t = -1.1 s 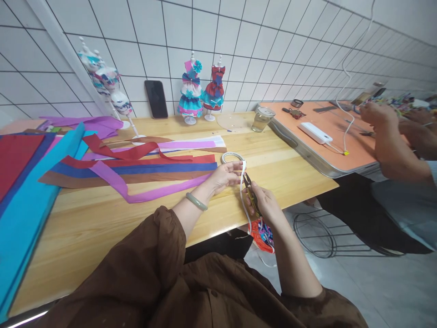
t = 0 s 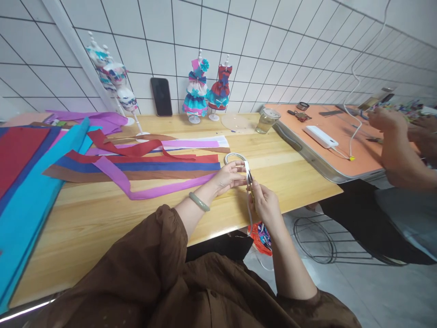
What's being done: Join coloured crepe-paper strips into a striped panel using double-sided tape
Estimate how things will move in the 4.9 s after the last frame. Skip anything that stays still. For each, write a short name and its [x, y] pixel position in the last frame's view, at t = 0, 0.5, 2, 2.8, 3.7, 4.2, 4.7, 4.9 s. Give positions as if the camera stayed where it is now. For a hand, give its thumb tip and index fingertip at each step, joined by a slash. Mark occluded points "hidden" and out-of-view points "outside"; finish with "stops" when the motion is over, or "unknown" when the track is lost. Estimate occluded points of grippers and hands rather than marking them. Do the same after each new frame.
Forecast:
black and yellow thread snips: [251, 184] [252, 182] [251, 178] [252, 179] [271, 182] [263, 178] [274, 179] [272, 182]
left hand: [247, 179]/[247, 165] [248, 180]/[249, 165] [249, 180]/[249, 164] [248, 179]/[248, 165] [249, 176]/[248, 167] [247, 182]/[251, 173] [242, 187]/[248, 187] [246, 187]/[253, 182]
right hand: [254, 181]/[246, 192] [256, 180]/[249, 191] [255, 179]/[250, 193] [255, 181]/[248, 191] [275, 183]/[263, 190] [250, 182]/[250, 186] [258, 185]/[262, 191] [258, 189]/[264, 197]

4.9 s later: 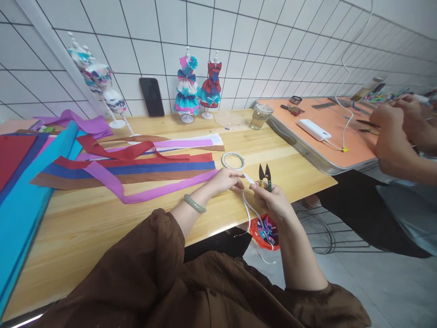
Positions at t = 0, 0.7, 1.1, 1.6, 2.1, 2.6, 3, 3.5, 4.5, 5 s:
black and yellow thread snips: [266, 179] [257, 177] [260, 175] [260, 195] [262, 184] [260, 188] [270, 201] [276, 216] [266, 218] [268, 225]
white double-sided tape strip: [249, 183] [242, 180] [241, 180] [243, 183] [246, 183] [246, 182] [253, 192] [255, 204] [251, 205] [251, 205]
roll of double-sided tape: [233, 161] [233, 161] [233, 161] [233, 161] [233, 161] [233, 161] [239, 165] [245, 176] stops
left hand: [241, 184]/[248, 179] [244, 178]/[244, 161] [241, 172]/[240, 156] [240, 172]/[240, 157] [243, 174]/[246, 159] [242, 173]/[246, 158] [246, 178]/[254, 167] [249, 187]/[261, 180] [251, 191]/[257, 184] [251, 191]/[256, 184]
right hand: [252, 186]/[259, 194] [246, 184]/[246, 185] [249, 183]/[245, 181] [249, 205]/[249, 203] [247, 196]/[249, 189] [247, 200]/[249, 197] [257, 217]/[259, 211] [262, 236]/[263, 227] [249, 223]/[258, 227] [255, 229]/[260, 227]

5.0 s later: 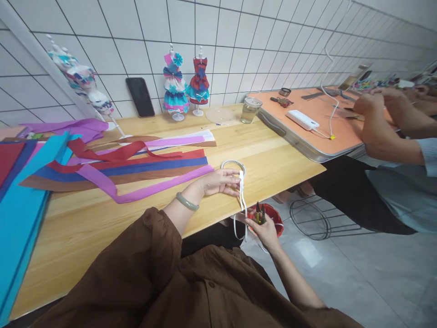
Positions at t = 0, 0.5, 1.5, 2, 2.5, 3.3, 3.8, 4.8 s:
black and yellow thread snips: [259, 214] [271, 196] [244, 142] [255, 180] stops
roll of double-sided tape: [233, 169] [233, 169] [223, 152] stops
left hand: [240, 182]/[245, 176] [240, 183]/[245, 177] [239, 182]/[242, 178] [240, 183]/[244, 178] [240, 180]/[245, 178] [227, 175]/[235, 180] [229, 168]/[229, 174] [247, 172]/[238, 184]
right hand: [247, 219]/[252, 216] [259, 197]/[257, 200] [238, 147]/[239, 153] [243, 193]/[242, 182] [242, 194]/[241, 181] [242, 193]/[239, 184] [243, 194]/[240, 186] [241, 192]/[242, 189]

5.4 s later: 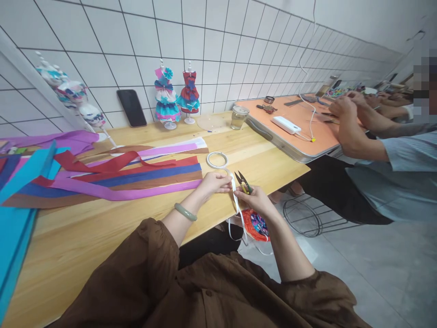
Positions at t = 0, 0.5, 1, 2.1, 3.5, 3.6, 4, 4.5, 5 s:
black and yellow thread snips: [243, 184] [242, 185] [242, 183] [249, 195] [238, 199] stops
right hand: [235, 192]/[236, 194] [235, 193]/[234, 193] [237, 194]/[236, 193] [254, 195]/[242, 201] [239, 193]/[234, 206] stops

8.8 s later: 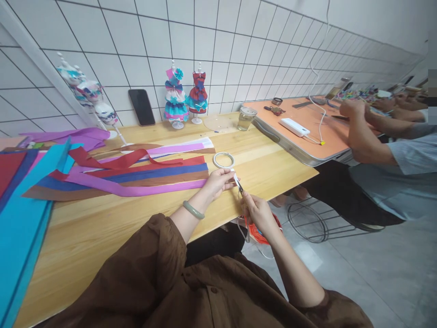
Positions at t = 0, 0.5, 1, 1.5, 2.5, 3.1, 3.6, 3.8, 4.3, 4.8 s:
black and yellow thread snips: [242, 191] [245, 199] [249, 200] [243, 193] [241, 188] [241, 185] stops
left hand: [236, 174]/[235, 173] [235, 172]/[233, 172] [238, 183]/[236, 172] stops
right hand: [244, 193]/[241, 206] [247, 199]/[243, 212] [251, 196]/[246, 211] [247, 191]/[242, 204] [245, 185]/[240, 198] [244, 182]/[239, 196] [242, 184]/[238, 196] [242, 183]/[239, 197] stops

